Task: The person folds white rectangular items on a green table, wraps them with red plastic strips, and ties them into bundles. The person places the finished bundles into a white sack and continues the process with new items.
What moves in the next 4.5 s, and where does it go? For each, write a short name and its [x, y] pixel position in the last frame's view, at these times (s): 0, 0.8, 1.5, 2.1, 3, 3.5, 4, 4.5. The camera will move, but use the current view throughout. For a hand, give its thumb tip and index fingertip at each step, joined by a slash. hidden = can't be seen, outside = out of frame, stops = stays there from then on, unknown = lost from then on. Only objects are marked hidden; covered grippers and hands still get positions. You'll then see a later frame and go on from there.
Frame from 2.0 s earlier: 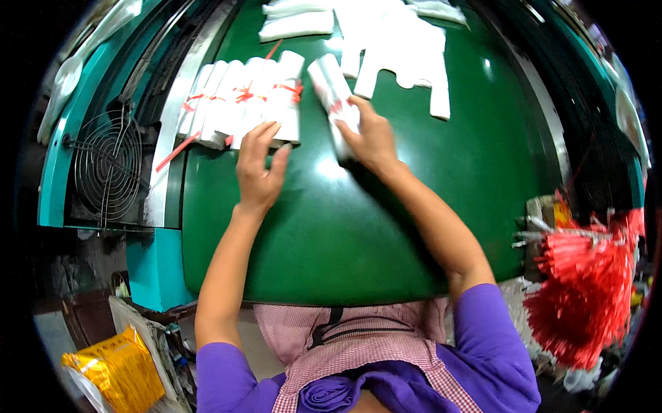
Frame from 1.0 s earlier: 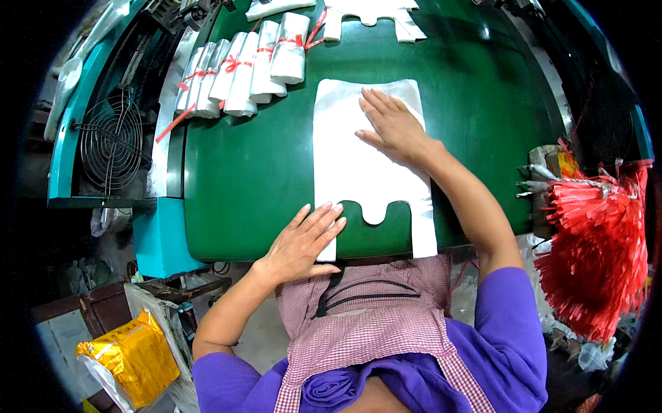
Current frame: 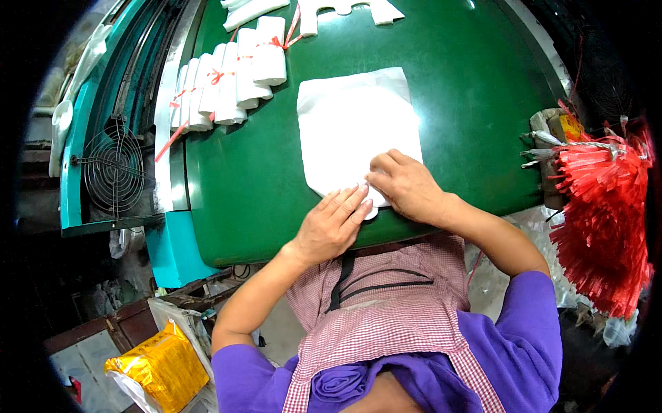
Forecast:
white plastic bag bundle: [359, 132] [353, 118] [367, 157] [368, 187] [339, 225] [373, 205] [360, 203] [350, 200]
red plastic strip: hidden hidden hidden hidden [409, 169] [381, 158] [341, 176] [345, 183]
left hand: [353, 218]/[371, 203] [355, 155]/[356, 146] [353, 167]/[368, 154] [327, 192]/[327, 177] [319, 230]/[328, 215] [361, 192]/[365, 177] [353, 193]/[350, 192] [317, 144]/[314, 147]
right hand: [376, 189]/[373, 178] [401, 192]/[392, 166] [403, 166]/[380, 160] [370, 176]/[379, 167] [375, 271]/[373, 266] [373, 197]/[369, 199] [372, 171]/[360, 179] [375, 224]/[362, 198]

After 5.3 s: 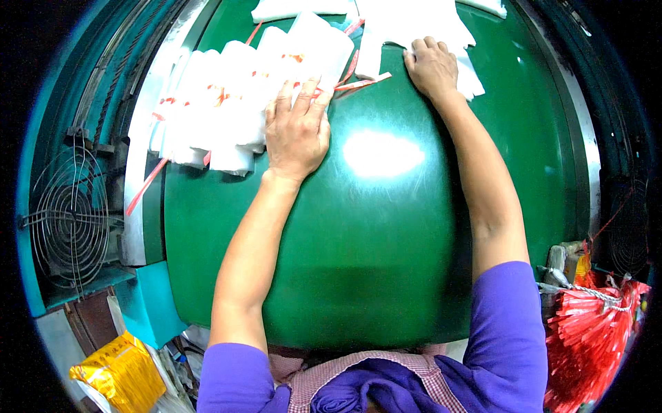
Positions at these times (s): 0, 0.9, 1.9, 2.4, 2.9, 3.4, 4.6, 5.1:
white plastic bag bundle: [414, 26] [414, 261] [441, 266] [442, 256] [433, 229] [443, 243] [434, 318] [388, 344]
left hand: [320, 114]/[328, 90] [332, 322]/[352, 307] [368, 304]/[386, 295] [360, 295]/[369, 265] [363, 242]/[371, 224] [346, 248]/[368, 240] [381, 287]/[389, 268] [355, 314]/[357, 300]
right hand: [405, 53]/[415, 48] [437, 333]/[437, 297] [389, 283]/[394, 252] [374, 293]/[363, 273] [371, 272]/[389, 228] [429, 262]/[413, 243] [434, 272]/[434, 260] [567, 265]/[562, 249]

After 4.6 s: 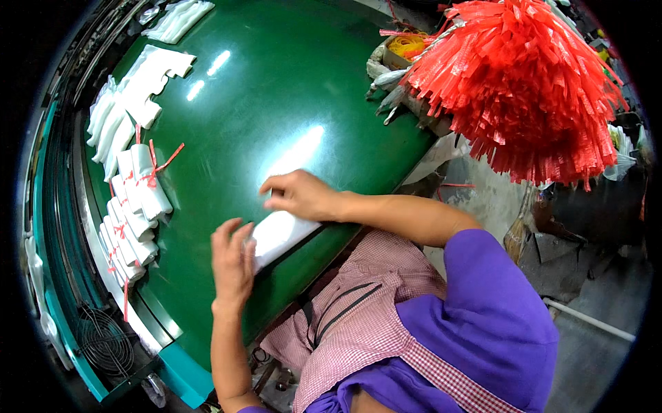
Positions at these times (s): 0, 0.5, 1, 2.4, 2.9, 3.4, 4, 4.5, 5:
white plastic bag bundle: [279, 231] [271, 276] [276, 292] [244, 246] [175, 155] [144, 173] [147, 166] stops
white plastic bag bundle: hidden hidden hidden hidden [130, 103] [155, 85] [207, 219] [217, 223] [211, 224]
red plastic strip: hidden hidden [330, 189] [246, 248] [179, 154] [150, 167] [157, 160] stops
left hand: [257, 245]/[250, 229] [262, 276]/[256, 266] [261, 291]/[267, 276] [231, 247]/[227, 248] [157, 213]/[146, 204] [172, 191]/[162, 181] [300, 306]/[272, 265] [257, 269]/[257, 262] [280, 258]/[278, 240]
right hand: [267, 203]/[266, 196] [401, 66]/[386, 64] [306, 308]/[302, 307] [261, 245]/[261, 241] [184, 164]/[177, 139] [173, 89]/[174, 82] [258, 206]/[232, 181] [364, 218]/[332, 218] [287, 229]/[281, 222]

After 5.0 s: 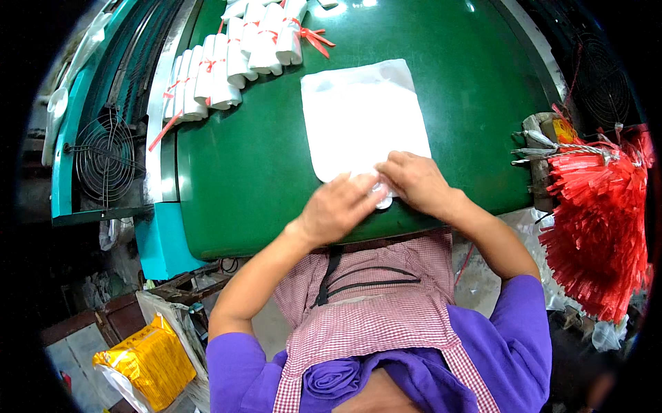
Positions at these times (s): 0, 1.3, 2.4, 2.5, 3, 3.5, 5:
white plastic bag bundle: [365, 124] [361, 186] [402, 192] [399, 200] [394, 239] [395, 216] [403, 181]
red plastic strip: hidden hidden hidden hidden [483, 190] [430, 142] [404, 117]
left hand: [363, 200]/[378, 184] [341, 205]/[350, 192] [361, 192]/[360, 165] [360, 201]/[359, 182] [334, 229]/[354, 211] [353, 231]/[371, 208] [329, 151]/[326, 160]
right hand: [385, 180]/[383, 171] [399, 200]/[379, 192] [522, 158]/[510, 147] [546, 165]/[534, 153] [354, 259]/[348, 255] [383, 251]/[376, 240] [342, 197]/[349, 188]

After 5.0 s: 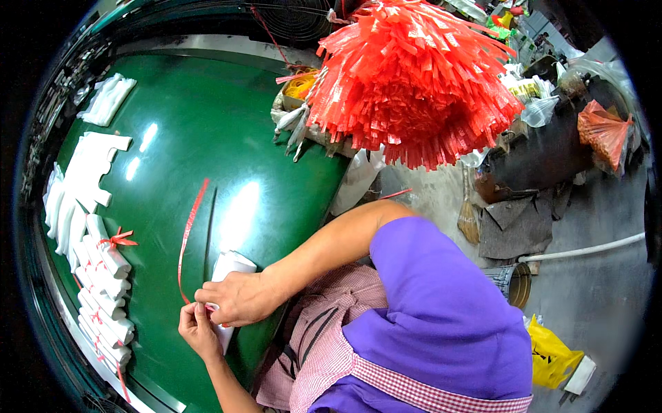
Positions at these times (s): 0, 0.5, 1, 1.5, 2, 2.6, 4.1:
white plastic bag bundle: [228, 289] [230, 277] [204, 312] [94, 258] [93, 257] [112, 253] [112, 253]
white plastic bag bundle: hidden hidden [98, 162] [98, 162] [133, 191] [197, 263] [191, 266]
red plastic strip: [184, 258] [252, 308] [182, 310] [94, 251] [92, 249] [112, 240] [112, 240]
left hand: [198, 303]/[204, 309] [223, 314]/[222, 318] [172, 302]/[176, 299] [132, 266]/[119, 256] [132, 263]/[115, 254] [269, 357]/[243, 330] [179, 319]/[174, 308]
right hand: [230, 324]/[227, 314] [211, 311]/[211, 311] [225, 295]/[202, 294] [113, 222]/[104, 220] [155, 214]/[155, 203] [252, 286]/[214, 261] [239, 290]/[208, 265]

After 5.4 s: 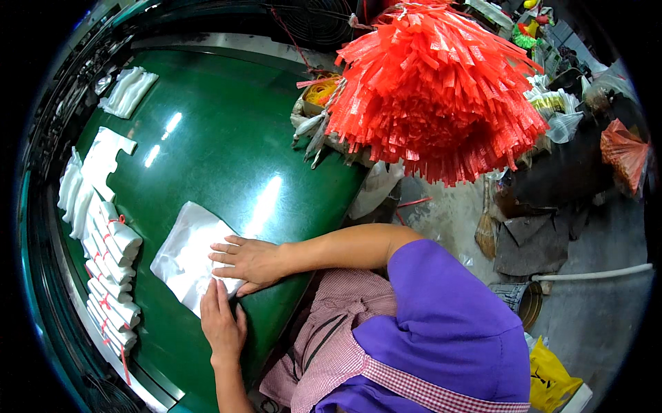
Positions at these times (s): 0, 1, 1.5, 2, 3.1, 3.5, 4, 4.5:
white plastic bag bundle: [200, 256] [219, 278] [220, 298] [233, 294] [225, 316] [222, 306] [213, 308] [194, 303]
red plastic strip: hidden hidden hidden hidden [180, 297] [177, 302] [232, 348] [202, 284]
left hand: [231, 305]/[221, 283] [210, 300]/[211, 285] [228, 327]/[220, 309] [234, 300]/[223, 285] [215, 306]/[213, 292] [206, 300]/[207, 296] [236, 318]/[230, 319] [177, 292]/[187, 294]
right hand: [242, 294]/[215, 271] [242, 270]/[230, 276] [254, 303]/[251, 285] [320, 159]/[310, 156] [221, 327]/[228, 323] [233, 315]/[233, 305] [222, 313]/[216, 311] [223, 282]/[184, 277]

